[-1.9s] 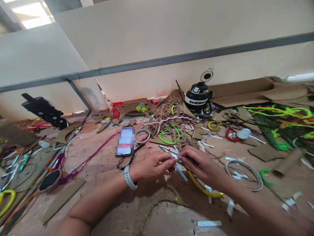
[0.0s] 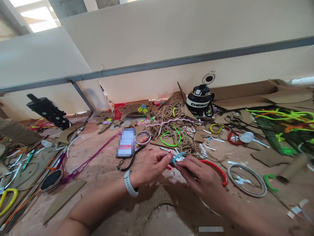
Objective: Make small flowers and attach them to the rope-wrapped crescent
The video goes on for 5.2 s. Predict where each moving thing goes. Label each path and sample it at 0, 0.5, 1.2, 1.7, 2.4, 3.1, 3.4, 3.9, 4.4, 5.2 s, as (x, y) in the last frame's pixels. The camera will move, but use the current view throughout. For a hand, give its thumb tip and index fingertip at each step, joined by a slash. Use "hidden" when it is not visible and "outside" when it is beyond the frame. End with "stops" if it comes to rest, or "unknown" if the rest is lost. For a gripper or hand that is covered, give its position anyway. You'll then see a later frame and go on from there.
light blue pipe cleaner: (179, 157) (174, 161) (180, 157) (187, 181) (178, 165) (176, 160) (177, 163) (179, 163) (179, 166) (180, 155)
left hand: (174, 154)/(173, 166) (172, 157)/(165, 167) (175, 155)/(168, 166) (182, 179)/(172, 184) (171, 154)/(170, 170) (176, 164)/(175, 169) (177, 167)/(171, 174) (174, 163)/(172, 169) (174, 165)/(171, 169) (172, 156)/(172, 164)
right hand: (179, 167)/(174, 169) (180, 166)/(175, 167) (177, 170)/(175, 170) (176, 182)/(184, 184) (181, 159)/(183, 163) (184, 159)/(184, 162) (183, 161)/(184, 164) (181, 161)/(181, 165) (181, 162)/(182, 167) (179, 164)/(177, 169)

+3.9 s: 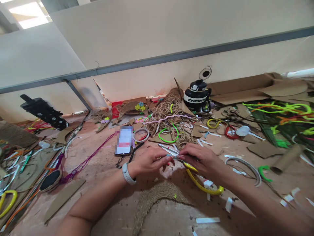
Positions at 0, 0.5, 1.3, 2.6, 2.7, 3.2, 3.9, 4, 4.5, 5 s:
light blue pipe cleaner: (177, 159) (177, 162) (177, 151) (176, 152) (175, 153) (173, 150) (174, 150) (175, 150) (178, 149) (177, 149)
left hand: (172, 159)/(170, 165) (171, 161)/(169, 165) (169, 152)/(169, 160) (170, 157)/(174, 157) (172, 158)/(174, 153) (170, 154)/(170, 160) (171, 152)/(174, 159) (171, 152)/(175, 157) (172, 154)/(173, 157) (173, 158)/(176, 159)
right hand: (179, 157)/(179, 160) (178, 157)/(180, 163) (176, 160)/(175, 164) (177, 155)/(181, 163) (176, 156)/(180, 165) (174, 162)/(178, 170) (175, 159)/(175, 164) (173, 161)/(175, 167) (177, 157)/(175, 158) (178, 161)/(171, 160)

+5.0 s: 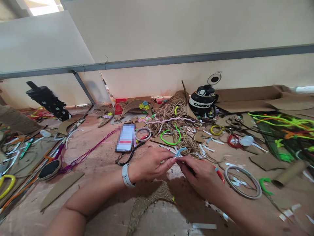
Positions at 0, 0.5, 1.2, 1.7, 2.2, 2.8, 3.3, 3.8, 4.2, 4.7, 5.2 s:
light blue pipe cleaner: (181, 152) (179, 152) (180, 152) (181, 153) (181, 154) (181, 154) (179, 156) (177, 153) (183, 174) (184, 166) (181, 154)
left hand: (176, 160)/(178, 162) (176, 161)/(172, 164) (174, 155)/(173, 162) (175, 158)/(174, 165) (176, 160)/(177, 165) (176, 159)/(176, 165) (177, 157)/(173, 166) (174, 154)/(171, 161) (180, 170)/(172, 177) (180, 168)/(172, 173) (175, 157)/(173, 163)
right hand: (180, 164)/(173, 162) (178, 163)/(176, 166) (178, 158)/(178, 164) (181, 158)/(180, 163) (180, 160)/(181, 166) (181, 162)/(182, 166) (178, 163)/(179, 167) (175, 163)/(176, 169) (177, 180)/(177, 181) (177, 167)/(180, 169) (178, 157)/(179, 161)

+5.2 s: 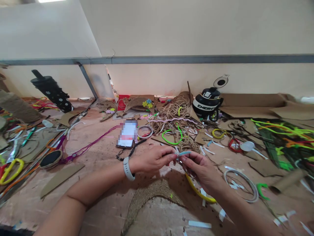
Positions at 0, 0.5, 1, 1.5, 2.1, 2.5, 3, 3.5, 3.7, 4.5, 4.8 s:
light blue pipe cleaner: (183, 154) (181, 173) (179, 160) (178, 159) (177, 157) (178, 164) (180, 159) (180, 155) (180, 152) (182, 163) (179, 161)
left hand: (177, 156)/(174, 162) (175, 174)/(170, 174) (176, 162)/(175, 165) (176, 162)/(176, 165) (177, 160)/(172, 165) (176, 168)/(172, 169) (175, 162)/(175, 161) (176, 155)/(175, 160) (177, 151)/(179, 156) (181, 152)/(177, 158) (179, 147)/(176, 153)
right hand: (180, 156)/(180, 160) (176, 166)/(178, 171) (180, 159)/(180, 163) (179, 160)/(177, 162) (180, 160)/(179, 163) (182, 163)/(185, 171) (185, 157)/(186, 165) (178, 163)/(178, 172) (179, 162)/(178, 169) (182, 154)/(184, 165) (179, 160)/(180, 173)

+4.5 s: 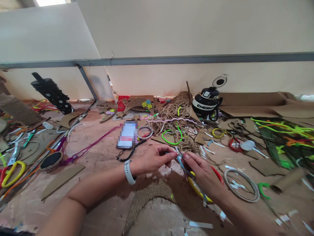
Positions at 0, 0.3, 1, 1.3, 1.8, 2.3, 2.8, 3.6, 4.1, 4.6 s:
light blue pipe cleaner: (182, 163) (179, 162) (181, 159) (178, 160) (177, 161) (177, 160) (177, 156) stops
left hand: (180, 153)/(177, 158) (178, 148)/(175, 154) (178, 155)/(179, 160) (179, 157)/(179, 164) (176, 160)/(175, 165) (174, 161)/(174, 167) (173, 160)/(176, 160) (177, 155)/(177, 161) (179, 156)/(175, 162) (176, 156)/(172, 163)
right hand: (182, 155)/(184, 166) (179, 160)/(180, 174) (181, 154)/(183, 164) (182, 159)/(179, 162) (181, 161)/(178, 163) (181, 162)/(178, 164) (184, 163)/(181, 163) (179, 166)/(179, 169) (179, 166)/(178, 168) (177, 166)/(177, 164)

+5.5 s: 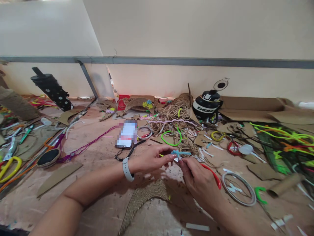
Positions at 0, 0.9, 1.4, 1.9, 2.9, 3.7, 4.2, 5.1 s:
light blue pipe cleaner: (180, 153) (173, 157) (175, 162) (176, 159) (176, 154) (177, 157) (179, 156) (179, 152)
left hand: (177, 157)/(179, 156) (168, 163)/(167, 163) (173, 165)/(173, 161) (171, 161)/(170, 163) (174, 153)/(175, 155) (178, 155)/(173, 159) (179, 152)/(174, 157) (181, 153)/(180, 158)
right hand: (182, 163)/(179, 167) (184, 164)/(177, 162) (179, 162)/(178, 168) (178, 162)/(181, 172) (180, 157)/(183, 168) (183, 159)/(185, 168) (183, 156)/(184, 166) (184, 156)/(184, 163)

